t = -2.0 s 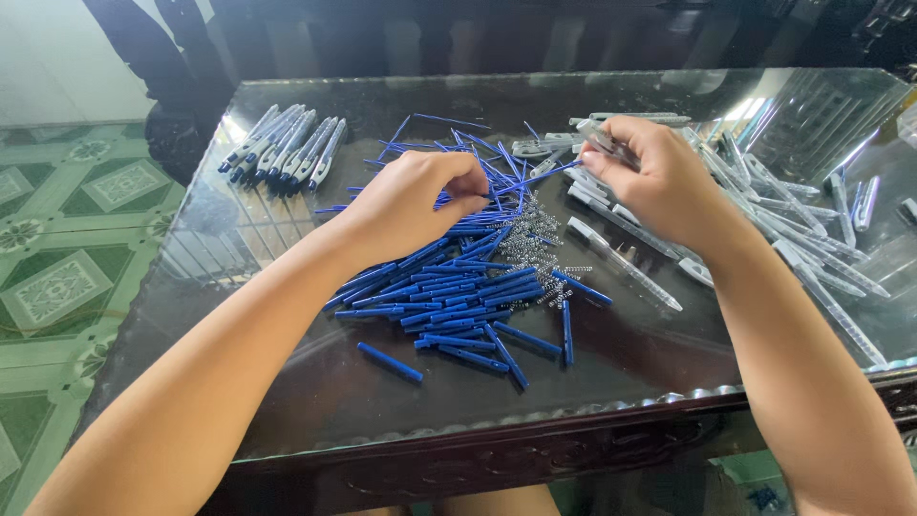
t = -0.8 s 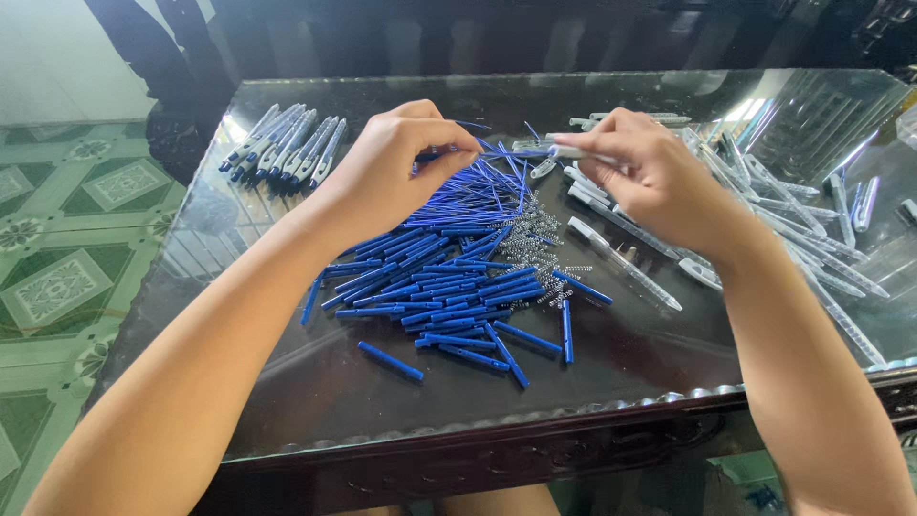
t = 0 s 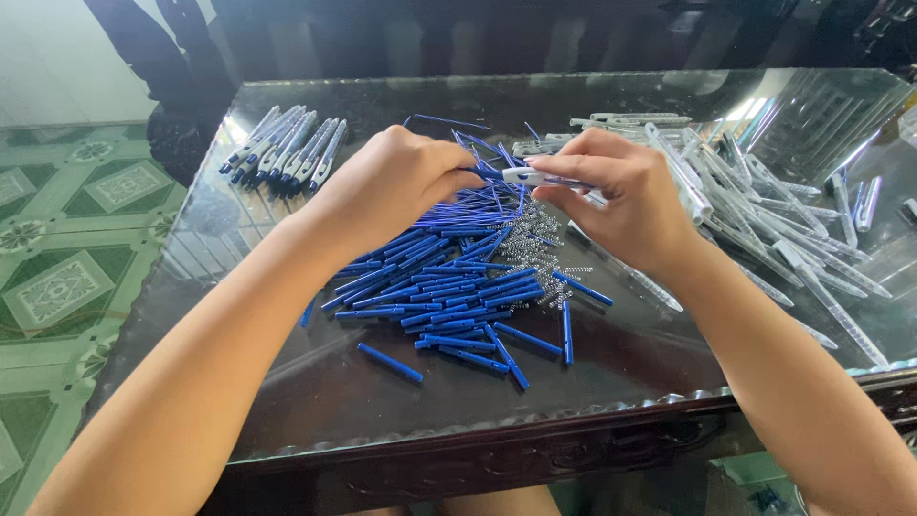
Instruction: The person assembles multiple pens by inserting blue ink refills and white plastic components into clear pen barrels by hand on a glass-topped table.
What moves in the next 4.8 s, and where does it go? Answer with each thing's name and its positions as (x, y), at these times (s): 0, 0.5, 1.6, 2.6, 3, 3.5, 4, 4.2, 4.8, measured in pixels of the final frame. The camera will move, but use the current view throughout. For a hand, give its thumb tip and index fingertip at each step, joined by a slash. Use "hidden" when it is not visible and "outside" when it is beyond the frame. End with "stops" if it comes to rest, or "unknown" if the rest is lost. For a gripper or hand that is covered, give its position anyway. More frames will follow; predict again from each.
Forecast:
clear pen barrel with white clip: (552, 179) (545, 193) (275, 118) hidden hidden hidden hidden hidden hidden
clear pen barrel with white clip: (628, 267) (628, 267) (628, 267) (628, 267) (628, 267) (600, 205) (603, 249) (599, 247) (585, 212)
left hand: (469, 180)/(478, 171) (493, 193)/(464, 198) (265, 125)/(230, 148) (261, 158)/(219, 161) (266, 142)/(242, 136) (327, 129)/(305, 124) (387, 156)/(367, 150) (401, 160)/(378, 154) (524, 240)/(523, 236)
right hand: (533, 184)/(528, 165) (527, 197)/(518, 177) (584, 166)/(585, 154) (580, 194)/(587, 184) (572, 230)/(588, 216) (583, 199)/(564, 212) (575, 280)/(596, 279) (572, 268)/(595, 271) (534, 238)/(541, 226)

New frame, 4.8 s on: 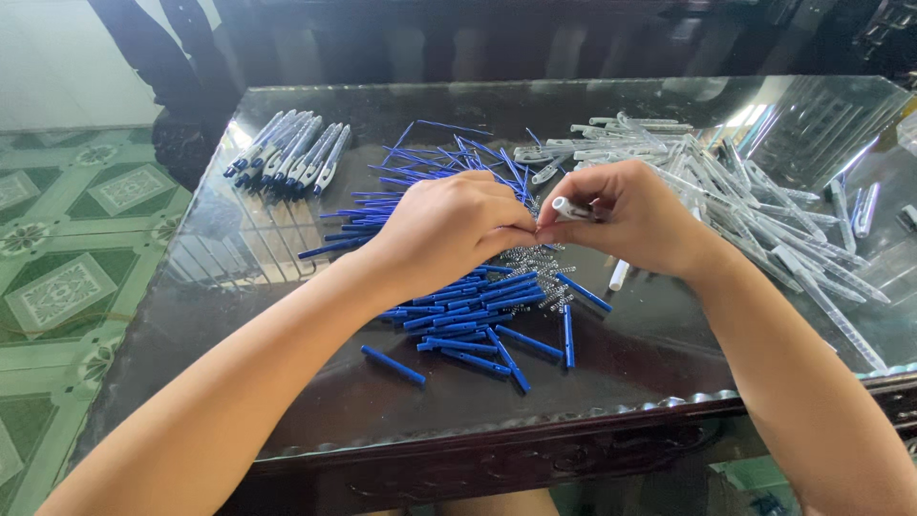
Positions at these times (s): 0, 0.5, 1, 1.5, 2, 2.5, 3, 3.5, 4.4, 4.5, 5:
clear pen barrel with white clip: (585, 212) (579, 214) (573, 219) (575, 215) (569, 229) (577, 198) (574, 209) (576, 202) (580, 209) stops
blue plastic pen tube: hidden hidden hidden hidden hidden hidden hidden hidden hidden (413, 211) (437, 215)
small metal spring: (537, 229) (535, 205) (535, 205) (531, 204) (545, 223) hidden hidden hidden hidden hidden hidden
left hand: (525, 240)/(524, 237) (524, 202)/(524, 206) (523, 200)/(523, 205) (518, 196)/(516, 202) (539, 222)/(531, 224) (437, 217)/(432, 203) (429, 227)/(424, 225) (463, 222)/(441, 226) (406, 225)/(406, 220) (421, 223)/(425, 216) (447, 226)/(449, 222)
right hand: (535, 239)/(541, 227) (537, 226)/(534, 231) (536, 232)/(553, 240) (538, 229)/(550, 234) (527, 245)/(563, 253) (540, 193)/(535, 221) (534, 212)/(523, 219) (527, 221)/(517, 191) (547, 215)/(541, 224) stops

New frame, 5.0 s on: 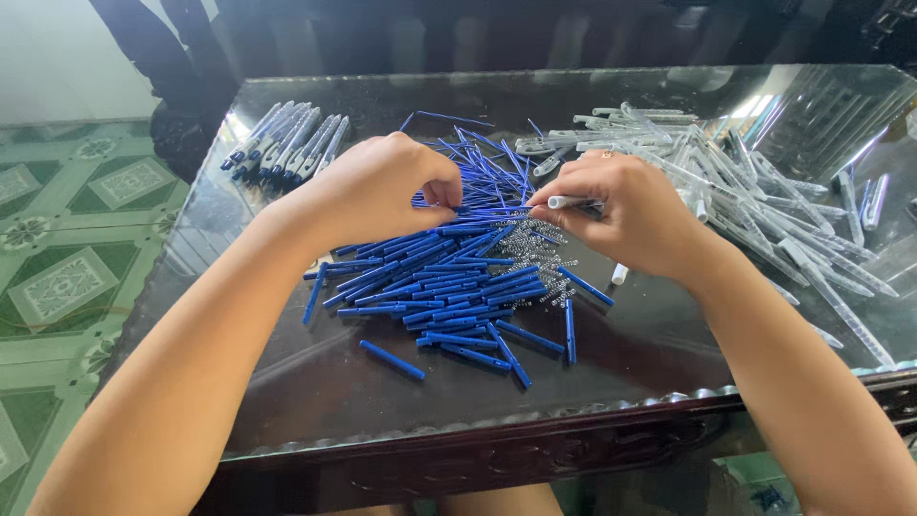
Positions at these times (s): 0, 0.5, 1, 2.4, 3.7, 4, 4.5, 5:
clear pen barrel with white clip: (580, 202) (581, 204) (602, 162) (569, 199) (559, 200) (559, 201) (354, 97) (287, 124)
thin blue ink refill: (484, 211) (499, 204) (513, 156) (534, 197) hidden hidden hidden hidden
blue plastic pen tube: (434, 208) (457, 201) (430, 160) (486, 197) (501, 200) (502, 199) hidden hidden
left hand: (444, 219)/(447, 214) (479, 199)/(488, 215) (458, 163)/(465, 168) (520, 218)/(510, 160) (517, 214)/(465, 207) (517, 215)/(459, 208) (325, 108)/(296, 122) (290, 164)/(259, 160)
right hand: (540, 210)/(539, 217) (540, 208)/(538, 213) (563, 180)/(552, 155) (535, 215)/(531, 187) (531, 211)/(528, 186) (532, 210)/(528, 189) (606, 180)/(601, 160) (647, 269)/(616, 272)

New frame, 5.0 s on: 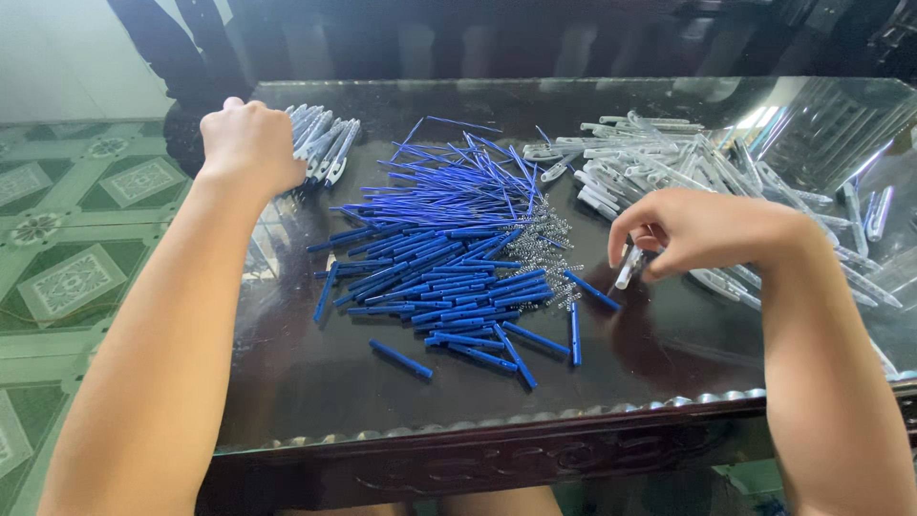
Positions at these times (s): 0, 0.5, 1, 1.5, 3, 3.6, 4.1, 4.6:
clear pen barrel with white clip: (635, 255) (626, 203) (590, 215) (587, 211) (572, 216) (581, 200) (573, 207) (564, 210)
left hand: (303, 165)/(272, 161) (339, 155)/(304, 156) (421, 193)/(403, 185) (460, 206)/(444, 202) (498, 242)/(492, 232) (501, 240)/(495, 229) (509, 200)/(512, 200) (515, 197)/(516, 203)
right hand: (651, 273)/(621, 275) (603, 229)/(591, 210) (571, 248)/(590, 232) (565, 233)/(573, 234) (551, 241)/(551, 234) (549, 209)/(538, 229) (538, 226)/(532, 208) (533, 222)/(529, 225)

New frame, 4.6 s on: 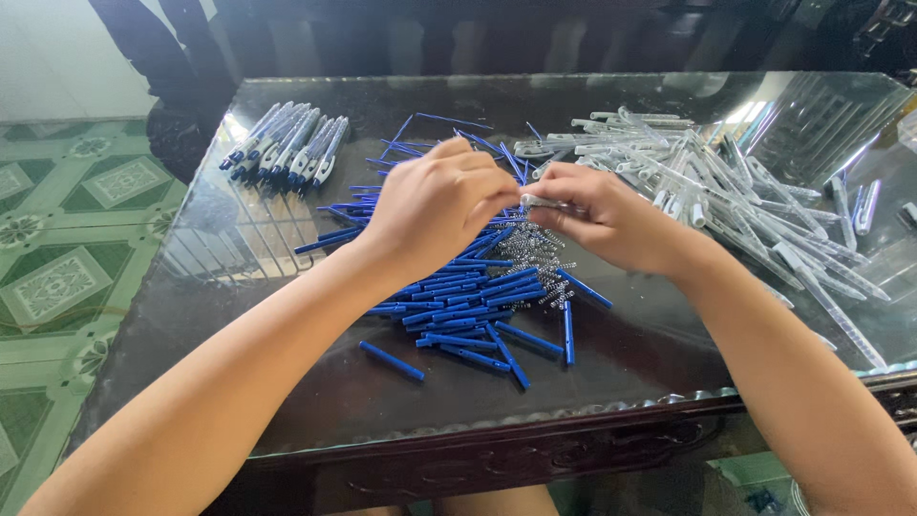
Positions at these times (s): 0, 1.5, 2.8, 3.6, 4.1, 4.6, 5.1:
clear pen barrel with white clip: (556, 205) (570, 205) (668, 167) (672, 161) (661, 156) (615, 174) (619, 164)
thin blue ink refill: hidden hidden (577, 191) (581, 181) (560, 170) (535, 193) (526, 158)
blue plastic pen tube: hidden hidden (466, 186) (478, 186) (470, 175) (474, 200) (445, 161)
left hand: (507, 193)/(508, 198) (524, 264)/(514, 195) (456, 189)/(456, 184) (453, 185)/(457, 182) (466, 177)/(467, 180) (492, 208)/(507, 206) (471, 167)/(482, 168)
right hand: (525, 218)/(521, 221) (533, 220)/(535, 226) (632, 187)/(645, 200) (639, 179)/(643, 189) (621, 173)/(627, 182) (576, 188)/(575, 182) (598, 180)/(566, 149)

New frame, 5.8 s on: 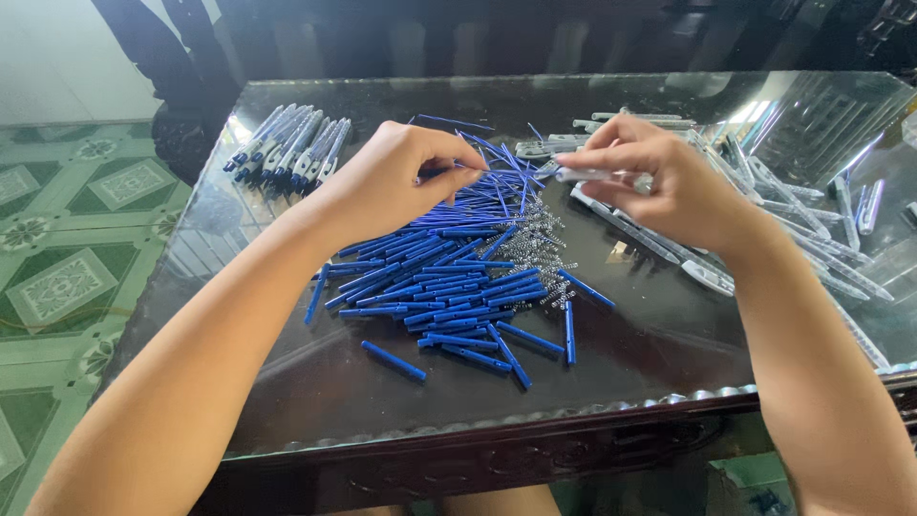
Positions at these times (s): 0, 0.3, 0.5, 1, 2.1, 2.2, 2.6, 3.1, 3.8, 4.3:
clear pen barrel with white clip: (605, 176) (560, 195) (550, 204) (558, 195) (565, 202) (567, 204) (564, 201) (549, 209) (554, 191) (554, 197)
thin blue ink refill: (527, 172) (537, 196) hidden hidden hidden hidden hidden hidden hidden hidden
blue plastic pen tube: (446, 169) (479, 196) (483, 195) (490, 191) (515, 206) hidden hidden hidden (497, 199) (498, 205)
left hand: (474, 178)/(487, 174) (515, 212)/(523, 139) (535, 236)/(548, 125) (476, 197)/(471, 199) (518, 209)/(490, 248) (519, 209)/(488, 255) (513, 189)/(506, 272) (510, 174)/(501, 280) (508, 210)/(501, 220) (510, 218)/(501, 214)
right hand: (588, 196)/(557, 163) (539, 212)/(526, 178) (530, 213)/(524, 185) (534, 197)/(526, 171) (534, 193)/(530, 193) (531, 193)/(527, 199) (540, 191)/(536, 193) (540, 196)/(531, 205) (550, 182)/(539, 181) (554, 185)/(537, 186)

